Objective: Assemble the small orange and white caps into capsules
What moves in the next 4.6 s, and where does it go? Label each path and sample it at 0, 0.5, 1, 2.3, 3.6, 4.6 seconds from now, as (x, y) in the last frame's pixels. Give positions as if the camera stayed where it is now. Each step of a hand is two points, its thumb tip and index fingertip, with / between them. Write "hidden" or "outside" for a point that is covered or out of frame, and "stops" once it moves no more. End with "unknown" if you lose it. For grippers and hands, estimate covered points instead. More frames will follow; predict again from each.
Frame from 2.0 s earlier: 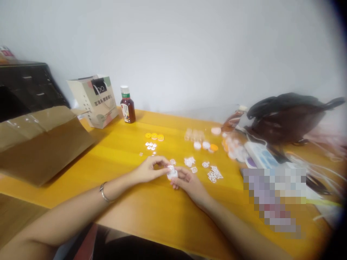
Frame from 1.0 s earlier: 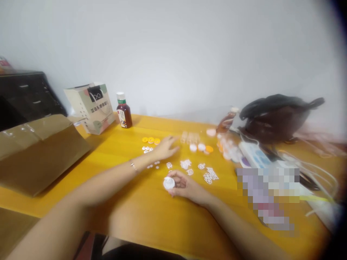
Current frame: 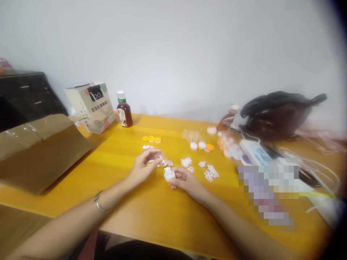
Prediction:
clear plastic dome cap: (162, 160) (168, 166) (168, 168) stops
left hand: (161, 159)/(161, 152) (166, 169)/(166, 161) (167, 172)/(168, 164) (167, 169)/(163, 167) (166, 168)/(162, 166) (164, 165)/(172, 163)
right hand: (169, 180)/(168, 173) (169, 180)/(168, 174) (169, 179)/(168, 175) (169, 178)/(167, 176) (170, 178)/(168, 181) (171, 177)/(170, 183)

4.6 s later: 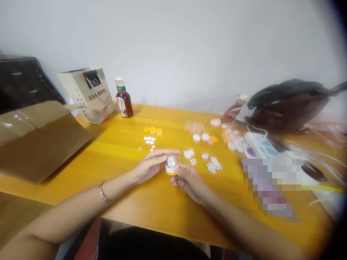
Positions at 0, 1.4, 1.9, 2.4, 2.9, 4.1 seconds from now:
left hand: (167, 157)/(176, 155) (166, 158)/(171, 150) (168, 160)/(170, 153) (171, 164)/(174, 155) (173, 167)/(177, 166) (176, 171)/(179, 165)
right hand: (175, 169)/(173, 175) (172, 171)/(169, 168) (174, 169)/(171, 167) (174, 171)/(171, 168) (173, 173)/(171, 177) (182, 164)/(171, 173)

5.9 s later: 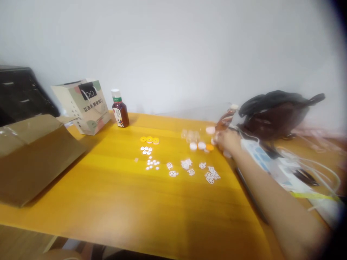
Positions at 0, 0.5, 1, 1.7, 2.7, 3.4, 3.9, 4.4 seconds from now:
white round disc: (143, 148) (143, 148) (142, 148) (167, 187) (167, 188) hidden hidden hidden
orange round cap: (143, 139) (143, 139) (143, 139) (143, 139) (143, 139) (168, 185) (168, 185) (168, 188)

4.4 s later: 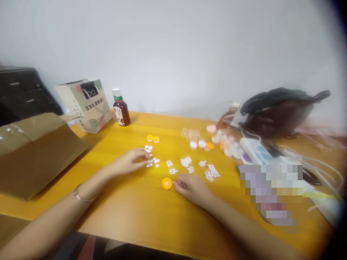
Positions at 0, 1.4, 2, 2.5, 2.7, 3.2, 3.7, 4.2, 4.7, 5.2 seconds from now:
small white gear: (150, 157) (168, 180) stops
left hand: (148, 163)/(151, 162) (165, 179)/(165, 182) (165, 184)/(169, 181) (165, 185)/(169, 182) (166, 184)/(168, 182) (166, 185)/(167, 183) (167, 182)/(167, 182) (163, 180)/(168, 179) (161, 184)/(168, 181) (161, 187)/(168, 184)
right hand: (176, 182)/(185, 189) (169, 182)/(169, 184) (169, 180)/(170, 184) (169, 182)/(170, 184) (169, 181)/(170, 184) (172, 188)/(168, 180) (170, 187)/(169, 179) (171, 185)/(170, 178) (171, 184)/(168, 179) (171, 185)/(168, 185)

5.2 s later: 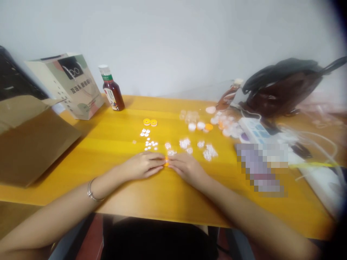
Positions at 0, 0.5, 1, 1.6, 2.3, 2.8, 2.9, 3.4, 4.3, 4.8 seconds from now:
small white gear: hidden hidden (147, 150) (158, 155) (163, 159) (167, 163) stops
left hand: (161, 168)/(168, 164) (160, 166)/(166, 162) (147, 151)/(146, 147) (156, 156)/(158, 156) (163, 165)/(166, 164) (161, 169)/(168, 166) (160, 169)/(168, 165) (158, 169)/(170, 165) (152, 154)/(158, 151) (150, 149)/(151, 151)
right hand: (171, 166)/(167, 166) (171, 166)/(166, 166) (169, 168)/(168, 160) (167, 169)/(166, 158) (167, 171)/(166, 158) (168, 171)/(167, 158) stops

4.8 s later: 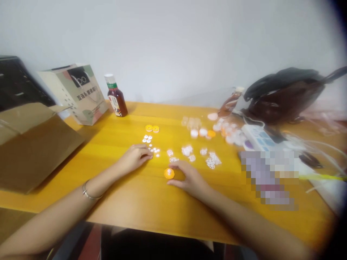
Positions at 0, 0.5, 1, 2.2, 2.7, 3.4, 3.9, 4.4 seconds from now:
small white gear: (151, 157) (150, 156) (148, 156) hidden (168, 176) (168, 178) (168, 173) (169, 171)
left hand: (152, 156)/(152, 158) (151, 156)/(150, 156) (149, 155)/(148, 156) (165, 178)/(168, 176) (162, 177)/(166, 175) (165, 181)/(169, 183) (167, 171)/(169, 167) (167, 170)/(165, 165)
right hand: (169, 182)/(169, 167) (172, 179)/(169, 167) (172, 179)/(169, 168) (170, 180)/(170, 174) (170, 181)/(170, 172) (169, 182)/(169, 174) (172, 176)/(170, 166) (172, 175)/(170, 163)

